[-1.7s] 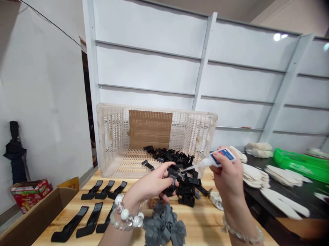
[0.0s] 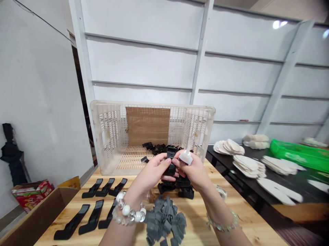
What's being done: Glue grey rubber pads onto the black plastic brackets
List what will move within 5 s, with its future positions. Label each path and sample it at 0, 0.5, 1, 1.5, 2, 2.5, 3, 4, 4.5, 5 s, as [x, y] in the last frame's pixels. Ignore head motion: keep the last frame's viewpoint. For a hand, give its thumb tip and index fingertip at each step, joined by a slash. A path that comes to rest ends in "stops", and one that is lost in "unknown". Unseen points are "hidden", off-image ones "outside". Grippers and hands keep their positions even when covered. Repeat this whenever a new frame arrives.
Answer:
white glue bottle with blue label: [186, 158] [189, 156] [188, 156] [190, 156] [190, 155] [197, 152] [193, 152] [219, 149] [243, 151] [245, 149]
black plastic bracket with grey pad: [171, 166] [172, 169] [172, 169] [173, 168] [174, 167] [173, 166] [171, 170] [143, 199] [132, 212] [131, 213]
left hand: [176, 157]/[177, 158] [176, 162]/[178, 159] [175, 163]/[179, 161] [176, 165]/[180, 159] [175, 166]/[180, 160] [176, 165]/[179, 161] [175, 158]/[176, 165] unknown
right hand: [171, 160]/[176, 159] [175, 155]/[178, 156] [174, 156]/[177, 156] [175, 157]/[181, 155] [175, 158]/[182, 156] [181, 153]/[182, 154] [178, 154]/[179, 157] [200, 148]/[202, 149] [222, 146]/[224, 148] [222, 145]/[226, 149]

